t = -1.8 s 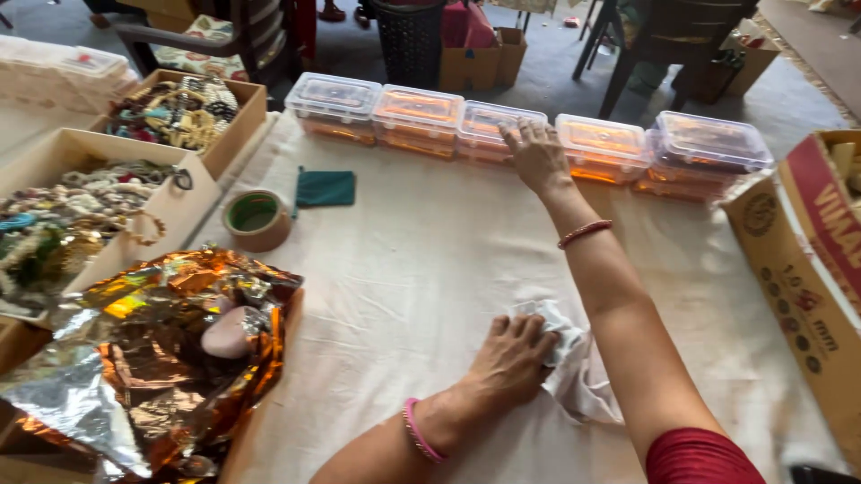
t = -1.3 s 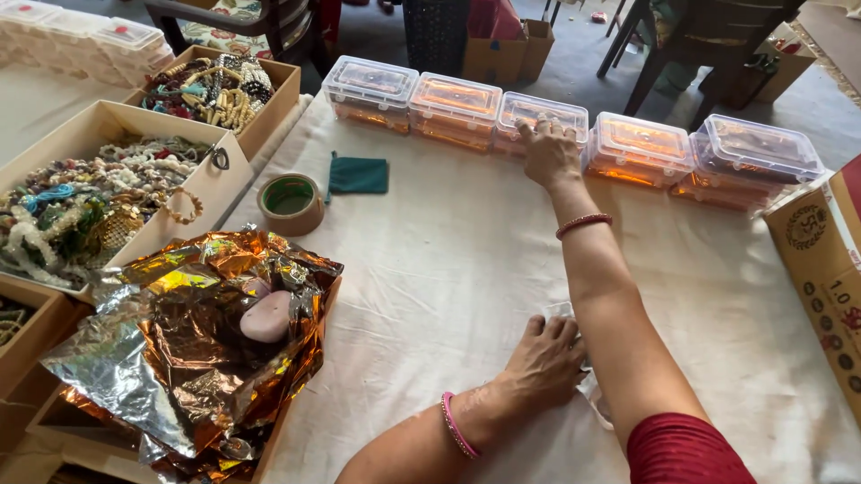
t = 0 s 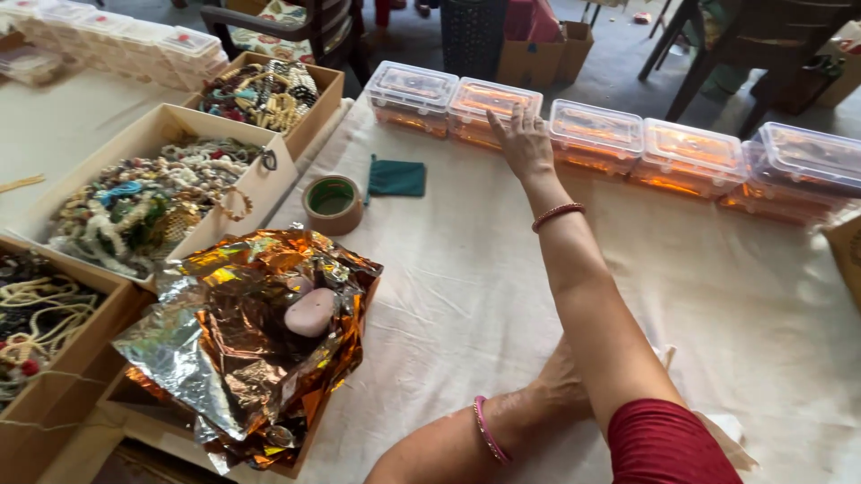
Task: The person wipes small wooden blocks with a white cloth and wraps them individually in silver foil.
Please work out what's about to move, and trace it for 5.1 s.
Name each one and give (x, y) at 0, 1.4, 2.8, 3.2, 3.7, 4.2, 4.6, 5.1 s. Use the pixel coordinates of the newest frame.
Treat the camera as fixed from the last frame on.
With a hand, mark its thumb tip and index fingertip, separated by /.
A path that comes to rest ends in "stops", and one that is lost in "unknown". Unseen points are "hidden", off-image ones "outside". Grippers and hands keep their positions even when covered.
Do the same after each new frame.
white cloth: (693, 410) (594, 342) (591, 374) (603, 380) (648, 406) (610, 395) (607, 377) (648, 365)
small wooden block: hidden hidden hidden hidden outside (622, 328) (603, 316) (634, 320)
small wooden block: hidden hidden hidden hidden outside (788, 482) (762, 455) outside
left hand: (628, 372)/(649, 345) (554, 338)/(559, 303) (565, 324)/(565, 310) (572, 331)/(596, 306) (640, 375)/(653, 343) (596, 353)/(605, 314) (601, 327)/(587, 302) (604, 323)/(612, 298)
right hand: (508, 130)/(490, 105) (740, 204)/(754, 161) outside outside outside (617, 361)/(611, 351) (595, 377)/(619, 347) (624, 378)/(626, 362)

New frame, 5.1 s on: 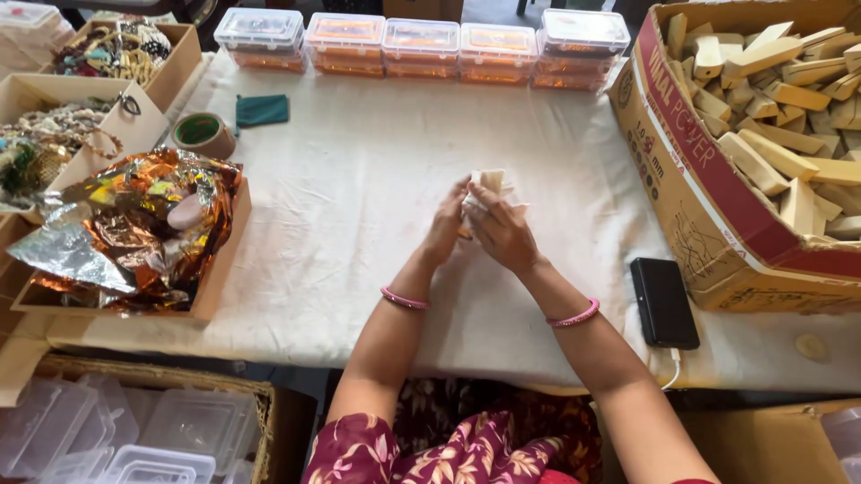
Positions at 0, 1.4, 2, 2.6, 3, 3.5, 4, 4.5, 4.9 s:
white cloth: (484, 202) (495, 184) (490, 178) (502, 179) (512, 194) (515, 175) (501, 185) (502, 170) (542, 165)
small wooden block: (490, 184) (470, 197) (468, 207) (472, 207) (484, 197) (492, 204) (474, 183) (484, 203) (508, 211)
left hand: (465, 190)/(474, 173) (474, 178)/(478, 160) (472, 181)/(480, 180) (490, 201)/(486, 186) (477, 181)/(480, 184) (504, 200)/(497, 181) (476, 172)/(478, 164) (479, 179)/(487, 165) (509, 196)/(508, 182)
right hand: (473, 218)/(467, 202) (505, 186)/(513, 166) (481, 203)/(479, 178) (489, 195)/(491, 178) (508, 190)/(523, 165) (514, 182)/(513, 162) (490, 196)/(507, 158) (497, 194)/(501, 165) (550, 174)/(559, 148)

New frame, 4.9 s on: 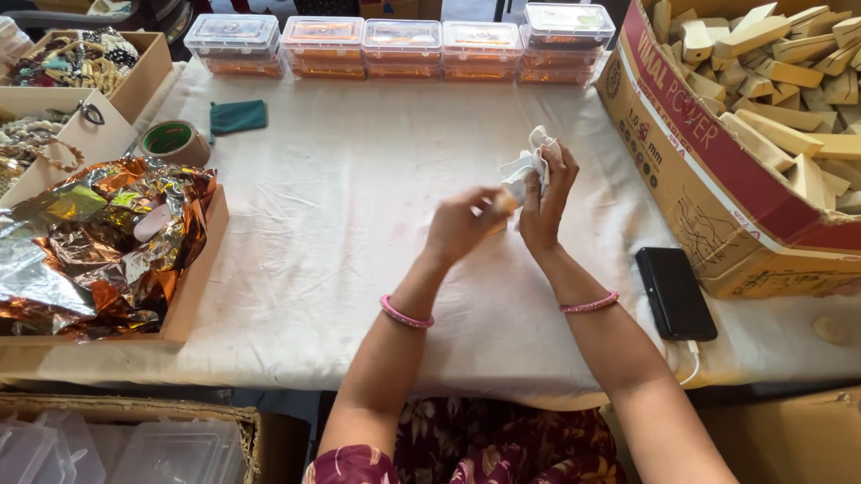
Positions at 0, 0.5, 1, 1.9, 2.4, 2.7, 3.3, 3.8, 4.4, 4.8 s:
white cloth: (527, 164) (524, 172) (518, 177) (432, 199) (436, 197) (437, 206) (447, 188) (499, 194) (470, 205) (483, 172)
small wooden block: (500, 203) (490, 211) (477, 205) (477, 205) (477, 205) (477, 205) (477, 205) (477, 205) (445, 192) (462, 201)
small wooden block: (495, 226) (495, 226) (496, 234) (434, 178) (431, 174) (430, 174) (447, 173) (428, 178) (424, 195) (450, 203)
left hand: (497, 197)/(494, 183) (497, 241)/(485, 220) (499, 244)/(486, 230) (417, 178)/(429, 155) (413, 177)/(420, 156) (429, 179)/(437, 153) (427, 171)/(443, 152) (434, 169)/(428, 153) (439, 179)/(428, 172) (474, 196)/(472, 179)
right hand: (535, 172)/(543, 146) (533, 172)/(539, 147) (526, 174)/(533, 150) (438, 261)/(430, 210) (441, 260)/(434, 211) (440, 257)/(438, 209) (456, 226)/(454, 200) (497, 185)/(497, 176) (472, 208)/(473, 192) (470, 203)/(488, 156)

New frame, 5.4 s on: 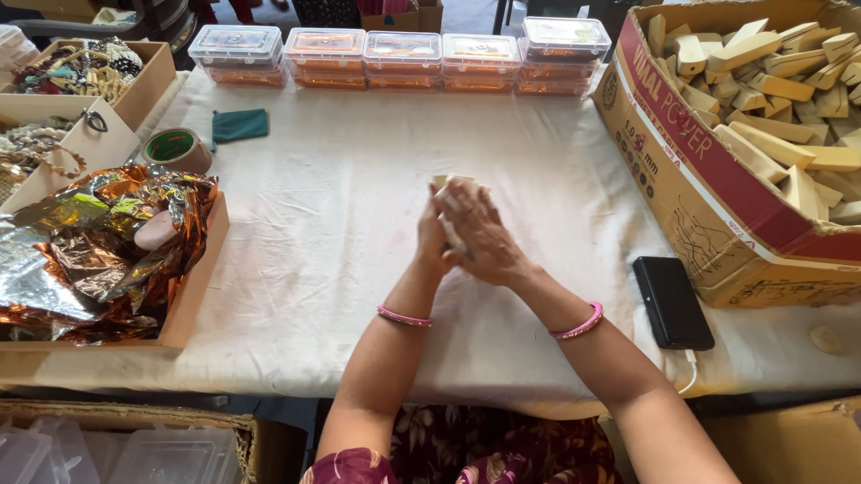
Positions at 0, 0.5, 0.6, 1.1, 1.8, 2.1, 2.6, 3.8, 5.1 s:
white cloth: (455, 204) (449, 221) (466, 207) (492, 194) (460, 218) (492, 201) (484, 207) (508, 174) (495, 176)
small wooden block: (461, 184) (462, 183) (463, 183) (467, 183) (473, 183) (475, 226) hidden (480, 232) (476, 242)
small wooden block: (441, 186) (441, 184) (447, 193) (478, 238) (456, 178) (474, 227) hidden (477, 214) (470, 231)
left hand: (441, 188)/(465, 177) (426, 191)/(433, 167) (441, 194)/(447, 169) (461, 195)/(477, 174) (451, 189)/(451, 164) (477, 199)/(490, 171) (477, 197)/(485, 167) (444, 185)/(483, 173) (470, 195)/(484, 181)
right hand: (445, 245)/(450, 191) (440, 260)/(437, 204) (450, 239)/(451, 193) (472, 221)/(482, 176) (448, 252)/(450, 197) (480, 218)/(494, 171) (475, 224)/(490, 174) (480, 214)/(494, 167) (478, 208)/(476, 179)

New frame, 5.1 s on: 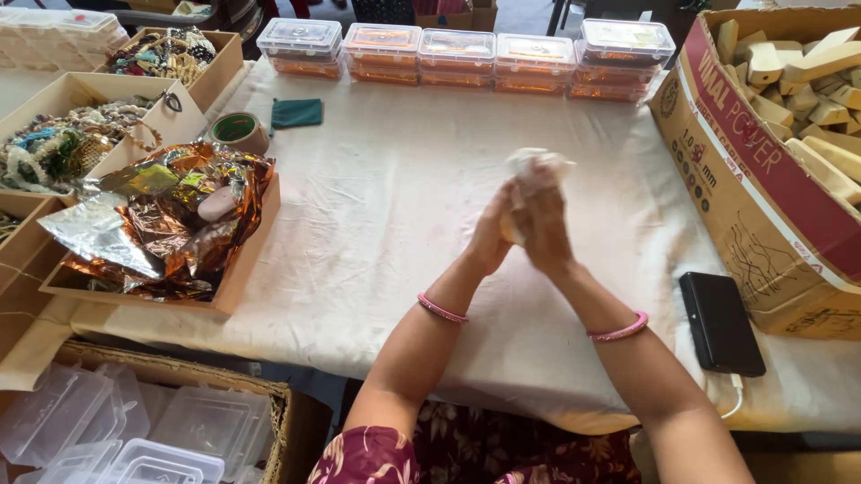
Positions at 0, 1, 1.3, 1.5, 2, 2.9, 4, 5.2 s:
white cloth: (538, 172) (525, 197) (517, 187) (517, 195) (528, 177) (520, 194) (522, 201) (510, 196)
small wooden block: (515, 226) (512, 201) (502, 191) (504, 175) (510, 177) (522, 181) (530, 173) (527, 170)
small wooden block: (507, 226) (499, 195) (492, 188) (494, 173) (499, 179) (509, 190) (517, 178) (514, 165)
left hand: (511, 190)/(526, 178) (471, 175)/(500, 162) (469, 177)/(505, 167) (503, 191)/(495, 162) (507, 187)/(521, 175) (490, 186)/(505, 165) (487, 177)/(518, 170) (496, 184)/(502, 162)
right hand: (518, 202)/(519, 173) (535, 202)/(534, 177) (499, 222)/(514, 182) (506, 215)/(517, 187) (507, 216)/(524, 170) (518, 207)/(513, 183) (504, 220)/(511, 184) (495, 224)/(507, 182)

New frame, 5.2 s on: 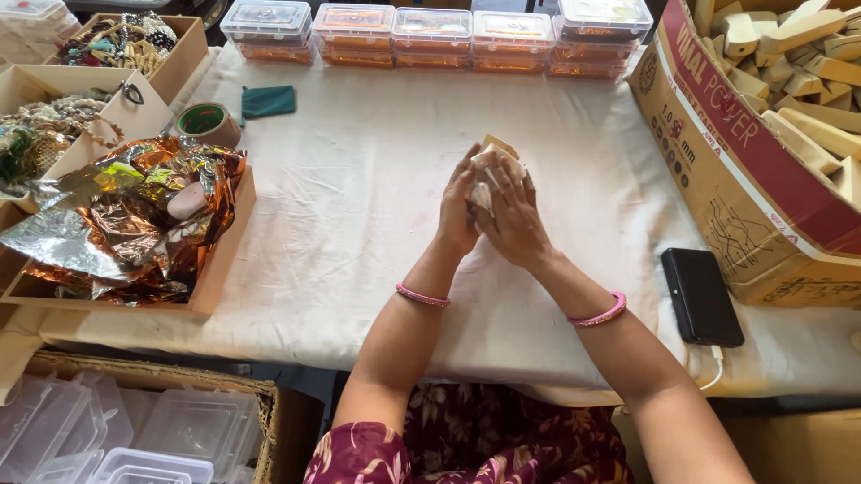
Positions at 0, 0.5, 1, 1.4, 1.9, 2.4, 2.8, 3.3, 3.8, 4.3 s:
white cloth: (490, 179) (494, 179) (546, 174) (529, 174) (532, 168) (510, 172) (520, 182) (482, 198) (535, 161) (483, 188)
small wooden block: (506, 152) (511, 156) (517, 205) (506, 208) hidden hidden hidden hidden (497, 187) (477, 168)
small wooden block: (492, 147) (499, 153) (510, 195) (501, 200) hidden hidden hidden (445, 161) (442, 191) (442, 191)
left hand: (475, 167)/(480, 144) (471, 165)/(501, 160) (512, 188)/(523, 174) (496, 176)/(509, 167) (493, 173)/(517, 179) (465, 167)/(501, 163) (518, 194)/(521, 165) (448, 162)/(433, 138) (519, 212)/(508, 182) (473, 180)/(472, 165)
right hand: (476, 208)/(486, 165) (486, 205)/(477, 176) (549, 163)/(554, 145) (524, 170)/(533, 153) (505, 179)/(512, 148) (488, 194)/(486, 165) (540, 169)/(515, 162) (480, 197)/(475, 186) (530, 170)/(535, 154) (475, 204)/(480, 171)

